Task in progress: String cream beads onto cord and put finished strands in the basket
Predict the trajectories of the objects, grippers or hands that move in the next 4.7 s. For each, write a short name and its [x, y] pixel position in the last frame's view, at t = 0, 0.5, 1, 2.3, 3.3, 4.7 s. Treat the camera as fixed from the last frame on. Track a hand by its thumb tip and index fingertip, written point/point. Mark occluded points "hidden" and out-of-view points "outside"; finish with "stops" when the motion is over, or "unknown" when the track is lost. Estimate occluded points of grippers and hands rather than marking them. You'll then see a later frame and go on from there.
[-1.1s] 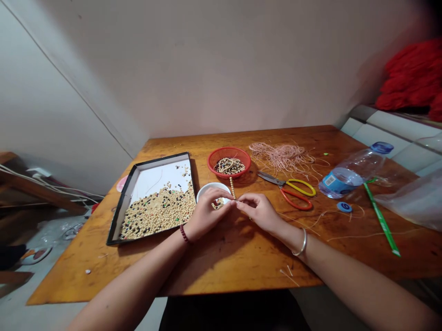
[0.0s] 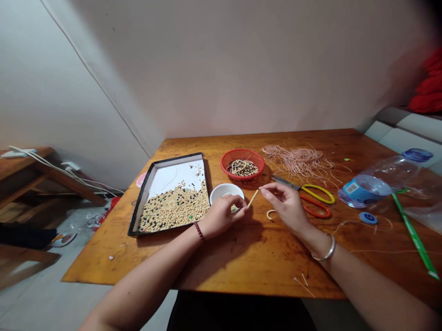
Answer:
cream bead strand on cord: [253, 198] [255, 197] [257, 194] [246, 185] [261, 204] [251, 197]
left hand: [249, 209]/[246, 212] [248, 208]/[247, 209] [248, 203]/[248, 202] [245, 198]/[245, 202] [255, 216]/[248, 220] [240, 200]/[236, 204]
right hand: [261, 191]/[260, 193] [263, 188]/[263, 190] [267, 185]/[266, 187] [253, 201]/[254, 208] [269, 184]/[266, 189] [272, 182]/[277, 190]

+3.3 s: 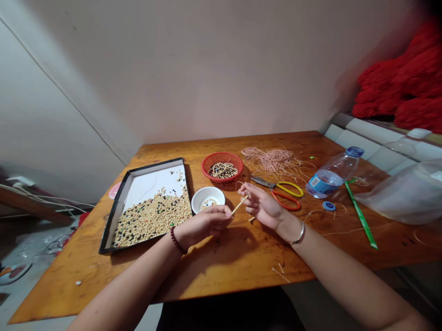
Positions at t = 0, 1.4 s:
cream bead strand on cord: [239, 205] [230, 200]
left hand: [233, 217]/[228, 222] [219, 204]/[216, 207]
right hand: [245, 186]/[243, 191] [247, 184]/[253, 191]

